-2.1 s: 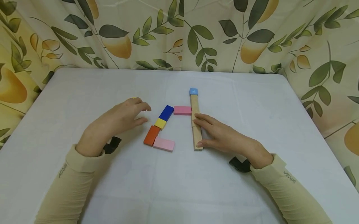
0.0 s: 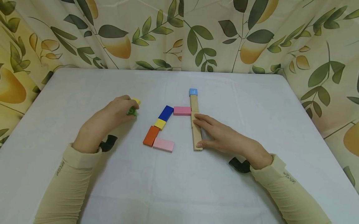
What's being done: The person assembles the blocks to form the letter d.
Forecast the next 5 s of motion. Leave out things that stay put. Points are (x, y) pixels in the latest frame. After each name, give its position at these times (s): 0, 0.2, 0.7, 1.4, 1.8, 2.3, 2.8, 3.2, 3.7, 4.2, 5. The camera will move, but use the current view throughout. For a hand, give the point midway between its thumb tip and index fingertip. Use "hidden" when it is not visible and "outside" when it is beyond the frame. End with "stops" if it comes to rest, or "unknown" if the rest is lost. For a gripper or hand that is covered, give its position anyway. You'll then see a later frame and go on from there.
green square block with number 2: (132, 112) (137, 113) (147, 116) (165, 122) (174, 131) (180, 142) (181, 148) (179, 147) stops
left hand: (142, 115) (147, 115) (158, 120) (177, 125) (185, 132) (190, 144) (190, 151) (188, 149) (187, 148) (186, 140) (154, 104)

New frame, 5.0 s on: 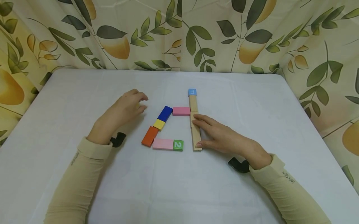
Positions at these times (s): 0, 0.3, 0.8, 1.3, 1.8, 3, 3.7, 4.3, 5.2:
yellow square block: (134, 103) (134, 103) (136, 104) (138, 106) (141, 104) (179, 128) (189, 140) (189, 145) (188, 145)
left hand: (153, 105) (147, 102) (145, 106) (147, 108) (151, 106) (188, 129) (199, 139) (200, 144) (179, 114)

